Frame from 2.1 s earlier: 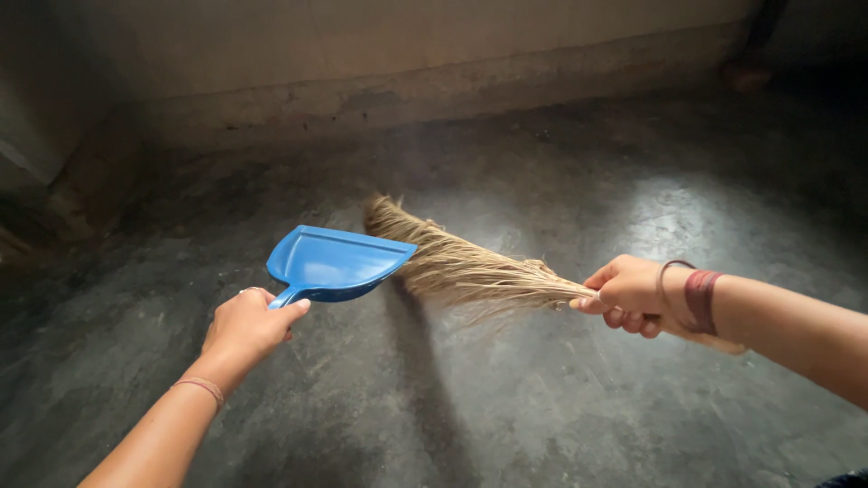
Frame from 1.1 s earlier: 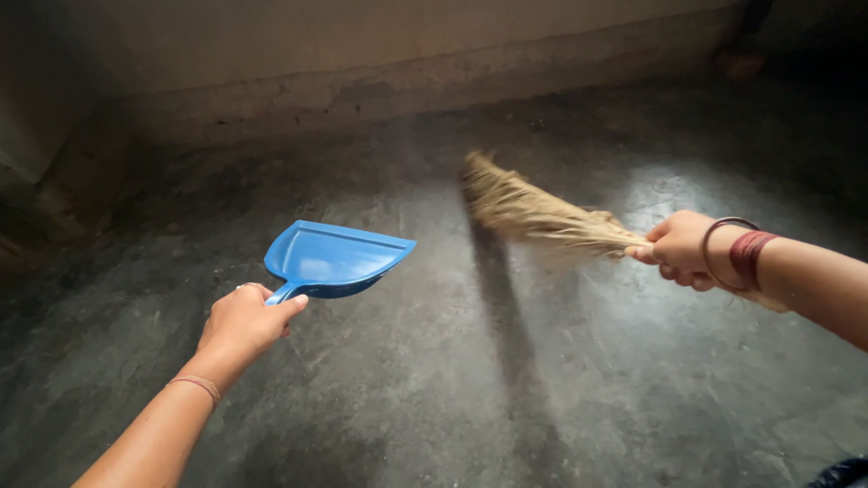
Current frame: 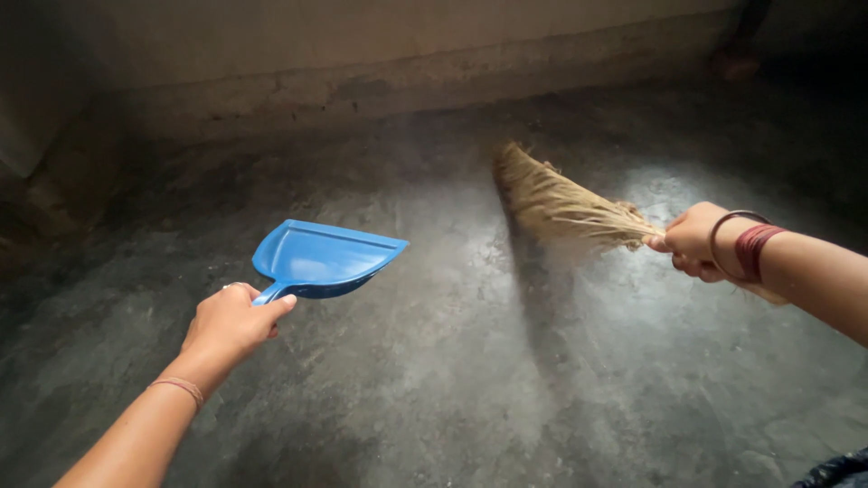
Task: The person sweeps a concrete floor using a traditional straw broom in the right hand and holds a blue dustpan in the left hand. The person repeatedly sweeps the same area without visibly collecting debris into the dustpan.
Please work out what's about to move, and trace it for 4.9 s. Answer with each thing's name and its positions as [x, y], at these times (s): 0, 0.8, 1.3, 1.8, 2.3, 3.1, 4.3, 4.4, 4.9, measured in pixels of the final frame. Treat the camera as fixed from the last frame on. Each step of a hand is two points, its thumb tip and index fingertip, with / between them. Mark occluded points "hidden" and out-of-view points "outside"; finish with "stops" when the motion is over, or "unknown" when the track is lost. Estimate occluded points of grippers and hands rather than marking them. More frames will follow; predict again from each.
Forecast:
blue plastic dustpan: [321, 260] [333, 254] [328, 259] [329, 259] [331, 251] [328, 258] [342, 262] [341, 261] [335, 254]
straw hand broom: [597, 217] [499, 246] [591, 208] [514, 254] [514, 231] [507, 255] [513, 252] [494, 259] [496, 233]
left hand: [288, 302]/[266, 320] [302, 298]/[281, 317] [297, 301]/[271, 314] [300, 302]/[279, 314] [306, 293]/[291, 314] [301, 304]/[272, 309] [307, 308]/[282, 316] [309, 306]/[283, 317] [304, 296]/[280, 315]
right hand: [646, 240]/[656, 254] [580, 262]/[584, 272] [639, 235]/[649, 249] [593, 278]/[591, 280] [600, 249]/[602, 262] [568, 274]/[574, 289] [575, 274]/[589, 290] [567, 280]/[570, 291] [577, 254]/[575, 268]

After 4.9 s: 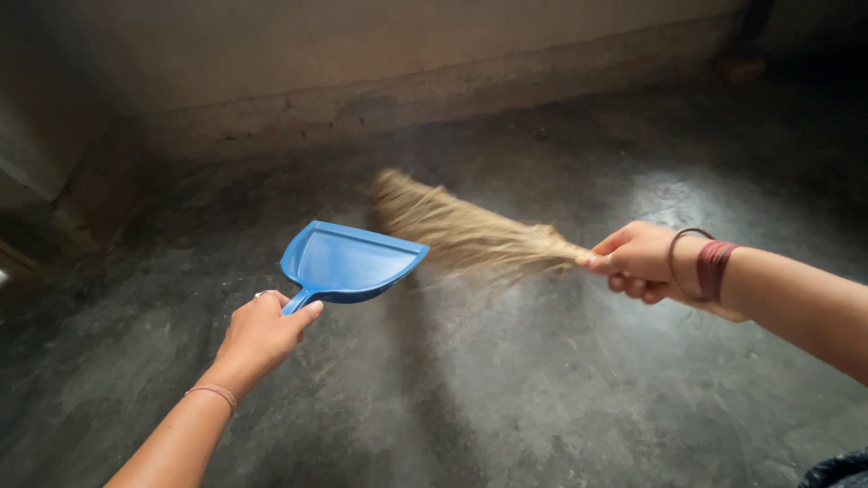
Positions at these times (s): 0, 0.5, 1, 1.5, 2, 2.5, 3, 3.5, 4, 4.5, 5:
blue plastic dustpan: [346, 264] [333, 266] [334, 280] [336, 278] [337, 280] [338, 273] [330, 277] [330, 275] [330, 269] [333, 268] [336, 260]
straw hand broom: [505, 241] [579, 236] [502, 260] [598, 207] [539, 256] [517, 245] [598, 229] [503, 257] [590, 203] [540, 248] [483, 263]
left hand: [316, 306]/[292, 325] [306, 302]/[287, 325] [307, 307]/[284, 337] [310, 305]/[285, 329] [311, 309]/[287, 343] [310, 303]/[291, 334] [302, 308]/[279, 337] [303, 308]/[283, 342] [304, 302]/[284, 327] [305, 301]/[288, 327] [310, 294]/[295, 322]
right hand: [586, 261]/[585, 276] [617, 265]/[632, 279] [582, 276]/[579, 288] [650, 238]/[659, 254] [602, 284]/[609, 296] [614, 263]/[606, 273] [648, 261]/[657, 273] [590, 275]/[586, 280] [641, 236]/[645, 249] [598, 275]/[612, 288] [565, 272]/[562, 278]

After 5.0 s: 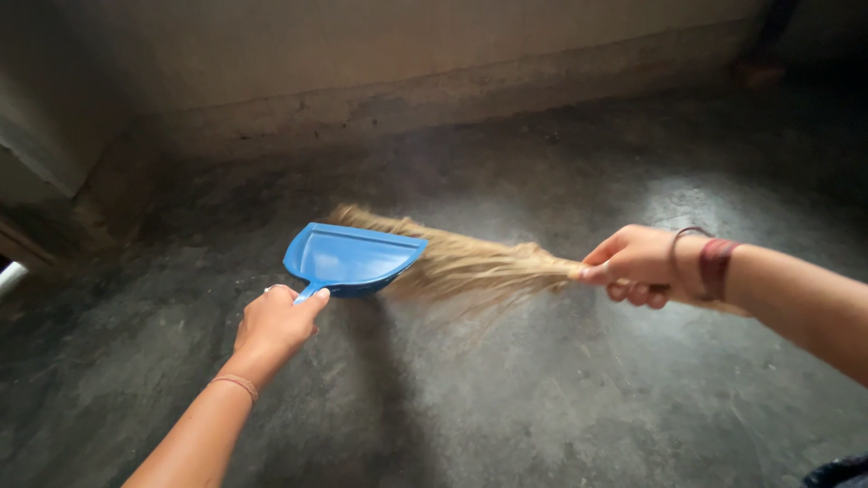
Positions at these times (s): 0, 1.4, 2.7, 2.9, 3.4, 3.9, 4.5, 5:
blue plastic dustpan: [349, 260] [348, 263] [353, 261] [350, 264] [346, 265] [353, 268] [346, 271] [359, 275]
straw hand broom: [495, 266] [501, 261] [492, 274] [540, 234] [600, 238] [498, 276] [596, 215] [542, 252]
left hand: [323, 293]/[307, 321] [322, 295]/[303, 325] [324, 291]/[302, 312] [325, 294]/[300, 320] [313, 290]/[297, 319] [324, 292]/[302, 328] [314, 293]/[295, 333] [321, 288]/[305, 322]
right hand: [578, 277]/[575, 283] [593, 283]/[596, 288] [585, 285]/[588, 298] [625, 263]/[624, 271] [650, 272]/[665, 287] [585, 293]/[582, 304] [644, 242]/[636, 246] [600, 272]/[593, 279]

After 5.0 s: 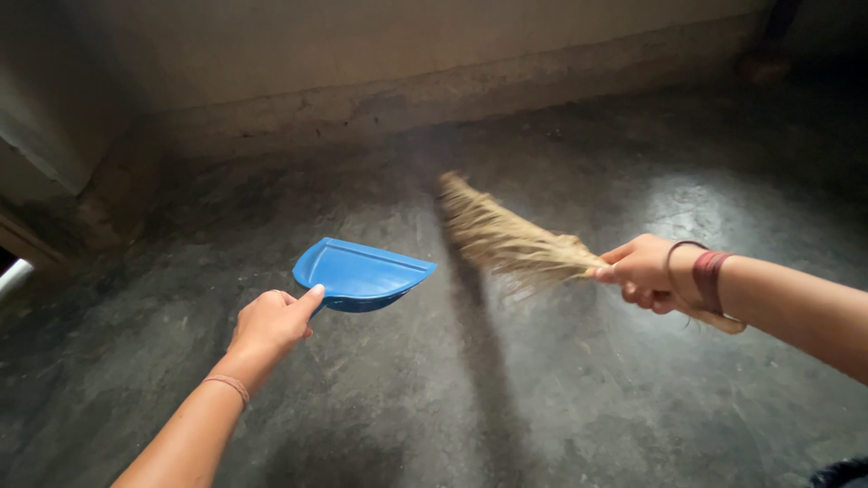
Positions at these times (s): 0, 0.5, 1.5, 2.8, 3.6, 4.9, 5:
blue plastic dustpan: [357, 275] [340, 264] [356, 280] [351, 280] [329, 300] [334, 286] [328, 275]
straw hand broom: [540, 252] [499, 246] [550, 256] [562, 246] [457, 287] [468, 272] [495, 261]
left hand: [319, 289]/[303, 323] [305, 286]/[304, 321] [333, 305]/[352, 332] [334, 314]/[349, 332] [318, 334]/[331, 351] [315, 324]/[335, 344] [319, 324]/[337, 340]
right hand: [597, 272]/[591, 279] [584, 261]/[585, 267] [584, 294]/[576, 297] [585, 292]/[580, 314] [510, 338]/[520, 357] [521, 322]/[524, 349] [536, 317]/[537, 345]

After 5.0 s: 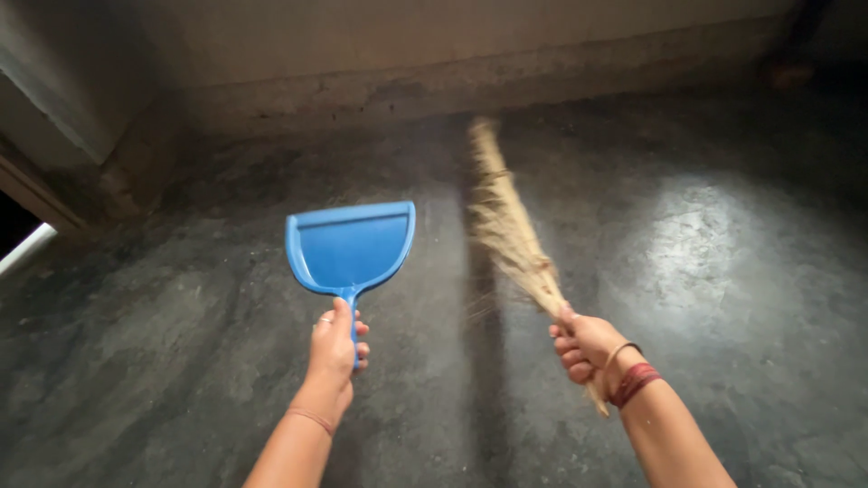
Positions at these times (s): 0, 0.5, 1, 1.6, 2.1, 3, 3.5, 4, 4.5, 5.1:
blue plastic dustpan: [350, 251] [395, 277] [394, 289] [387, 298] [378, 294] [382, 293] [375, 295] [367, 296] [360, 289] [367, 291]
straw hand broom: [519, 247] [573, 263] [494, 272] [594, 269] [543, 261] [516, 283] [569, 260] [530, 268] [469, 276] [598, 278]
left hand: [339, 299]/[356, 316] [376, 336]/[390, 347] [381, 337]/[395, 350] [373, 341]/[385, 353] [363, 342]/[376, 354] [364, 351]/[376, 365] [359, 353]/[371, 364] [352, 354]/[364, 363] [352, 346]/[365, 356] [353, 347]/[366, 355]
right hand: [558, 306]/[557, 334] [585, 324]/[584, 349] [540, 327]/[546, 351] [602, 323]/[601, 346] [575, 315]/[576, 341] [548, 344]/[556, 372] [595, 303]/[584, 334] [560, 328]/[556, 352] [525, 330]/[525, 366] [607, 334]/[594, 358]

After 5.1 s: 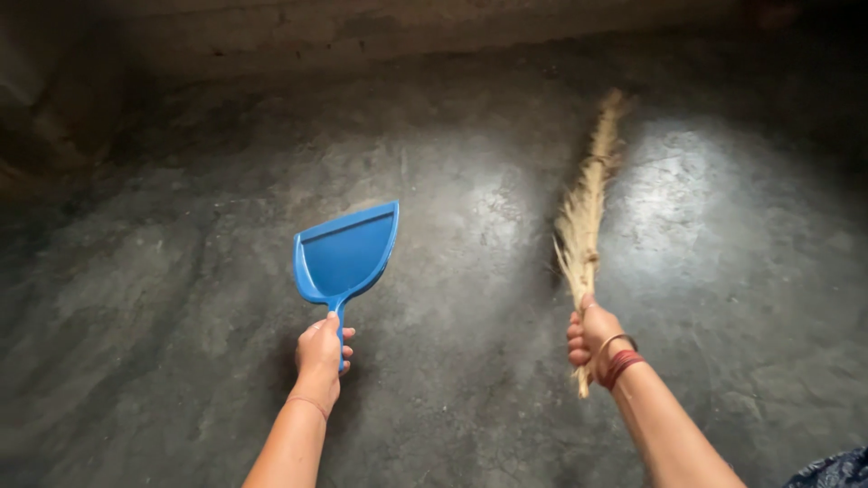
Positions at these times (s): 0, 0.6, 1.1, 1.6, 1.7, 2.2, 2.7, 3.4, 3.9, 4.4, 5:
blue plastic dustpan: [345, 256] [329, 257] [355, 255] [339, 266] [331, 267] [340, 261] [370, 255] [332, 270] [358, 261] [354, 262] [350, 256]
straw hand broom: [583, 236] [425, 248] [614, 212] [524, 233] [491, 232] [526, 195] [604, 229] [453, 227] [639, 203] [519, 229] [495, 172]
left hand: [333, 315]/[347, 322] [321, 314]/[337, 324] [343, 306]/[354, 317] [330, 316]/[338, 329] [325, 317]/[334, 331] [338, 307]/[345, 321] [360, 303]/[367, 318] [327, 321]/[334, 331] [349, 309]/[354, 323] stops
right hand: [591, 292]/[577, 316] [490, 304]/[497, 336] [606, 279]/[595, 302] [544, 295]/[542, 321] [522, 296]/[527, 323] [559, 264]/[553, 296] [594, 287]/[587, 315] [525, 276]/[527, 311] [622, 270]/[599, 294] [556, 291]/[557, 319] [542, 257]/[539, 289]

